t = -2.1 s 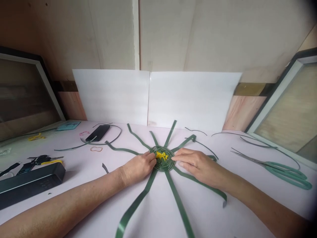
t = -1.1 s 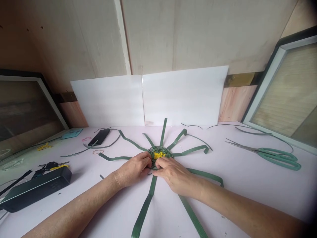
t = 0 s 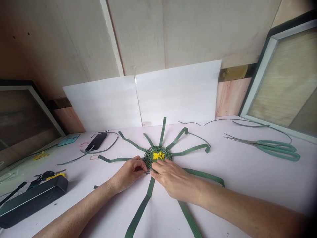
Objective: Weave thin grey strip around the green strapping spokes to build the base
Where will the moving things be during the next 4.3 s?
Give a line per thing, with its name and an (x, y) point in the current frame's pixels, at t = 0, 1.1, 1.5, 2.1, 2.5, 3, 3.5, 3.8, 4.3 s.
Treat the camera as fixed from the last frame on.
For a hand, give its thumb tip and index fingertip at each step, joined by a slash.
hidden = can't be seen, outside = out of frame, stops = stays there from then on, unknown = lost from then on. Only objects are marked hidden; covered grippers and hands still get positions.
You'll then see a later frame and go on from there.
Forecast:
green woven strapping base with spokes: (158, 158) (160, 157) (159, 157) (159, 156) (160, 156) (162, 156) (163, 157) (163, 154) (141, 123)
left hand: (145, 171)/(147, 173) (146, 166)/(148, 166) (146, 167)/(147, 164) (145, 167)/(150, 168) (149, 168)/(152, 173) (148, 165)/(151, 168) (149, 165)/(153, 167) (147, 164)/(152, 166) (133, 142)/(131, 143)
right hand: (165, 177)/(154, 178) (156, 167)/(153, 168) (155, 167)/(152, 169) (156, 168)/(154, 169) (159, 166)/(157, 170) (164, 162)/(159, 163) (179, 158)/(175, 155) (183, 148)/(174, 151) (182, 137)/(168, 144)

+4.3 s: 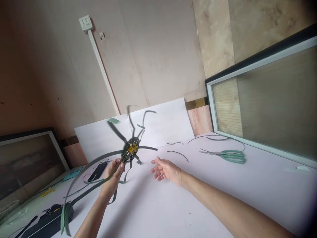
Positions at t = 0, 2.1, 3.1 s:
green woven strapping base with spokes: (130, 150) (155, 170) (155, 174)
left hand: (125, 164)/(124, 165) (142, 177)/(147, 176) (145, 185)/(147, 187)
right hand: (157, 156)/(152, 163) (185, 140)/(182, 143) (156, 184)/(154, 186)

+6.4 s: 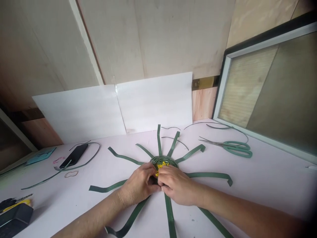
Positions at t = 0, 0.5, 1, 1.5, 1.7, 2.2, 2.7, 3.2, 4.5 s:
short yellow tie: (157, 173) (159, 168) (159, 168) (160, 169) (158, 170) (161, 167) (169, 160) (165, 171) (160, 176)
left hand: (159, 186)/(158, 183) (156, 183)/(160, 183) (156, 184)/(159, 183) (156, 184)/(160, 181) (156, 185)/(159, 182) (156, 186)/(158, 183) (155, 189)/(157, 186) stops
right hand: (165, 185)/(164, 189) (165, 176)/(164, 179) (165, 175)/(160, 180) (165, 170)/(159, 172) (163, 168)/(159, 173) (165, 164)/(167, 169) (166, 165)/(172, 168) (172, 168)/(170, 174) (167, 174)/(163, 174)

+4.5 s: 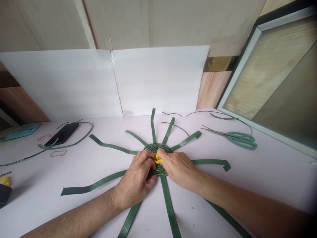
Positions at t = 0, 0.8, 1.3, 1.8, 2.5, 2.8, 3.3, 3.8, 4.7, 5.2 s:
green woven strapping base with spokes: (158, 159) (158, 159) (158, 159) (158, 160) (159, 159) (158, 159) (156, 160) (155, 161) (151, 161) (147, 149)
short yellow tie: (158, 161) (156, 160) (162, 170) (166, 164) (166, 166) (167, 167) (163, 167) (159, 168) (158, 162) (149, 150)
left hand: (151, 175)/(156, 173) (150, 176)/(157, 173) (151, 176)/(157, 173) (152, 176)/(155, 173) (154, 175)/(157, 174) (154, 176)/(156, 174) (152, 177)/(155, 175) (151, 177)/(154, 175) (148, 176)/(151, 174) (142, 165)/(143, 163)
right hand: (166, 160)/(161, 160) (160, 162)/(164, 168) (163, 162)/(163, 167) (167, 159)/(172, 168) (168, 159)/(175, 166) (167, 160)/(171, 166) unknown

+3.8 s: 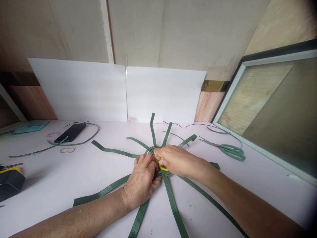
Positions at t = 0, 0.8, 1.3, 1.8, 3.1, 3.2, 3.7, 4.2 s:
green woven strapping base with spokes: (159, 162) (157, 161) (154, 150) (157, 152) (152, 161) stops
short yellow tie: (163, 168) (162, 163) (156, 151) (159, 151) (154, 167) (153, 168) stops
left hand: (155, 176)/(158, 174) (152, 175)/(155, 173) (149, 163)/(150, 161) (152, 164)/(153, 165) (149, 170)/(154, 163) (149, 170)/(152, 165) (148, 171)/(150, 166) (147, 170)/(150, 166)
right hand: (165, 161)/(164, 165) (170, 152)/(166, 154) (170, 172)/(162, 169) (154, 166)/(156, 170) (162, 187)/(159, 190) (161, 187)/(159, 189) (169, 192)/(156, 183) (167, 191)/(157, 190)

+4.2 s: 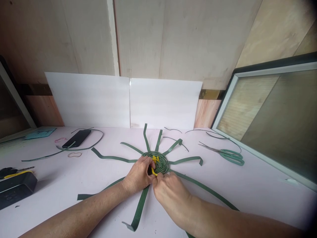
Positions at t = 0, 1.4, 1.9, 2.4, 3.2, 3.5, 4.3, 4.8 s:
short yellow tie: (154, 172) (155, 172) (156, 173) (156, 174) (156, 172) (156, 174) (164, 183) (162, 179)
left hand: (151, 174)/(153, 170) (157, 181)/(154, 172) unknown

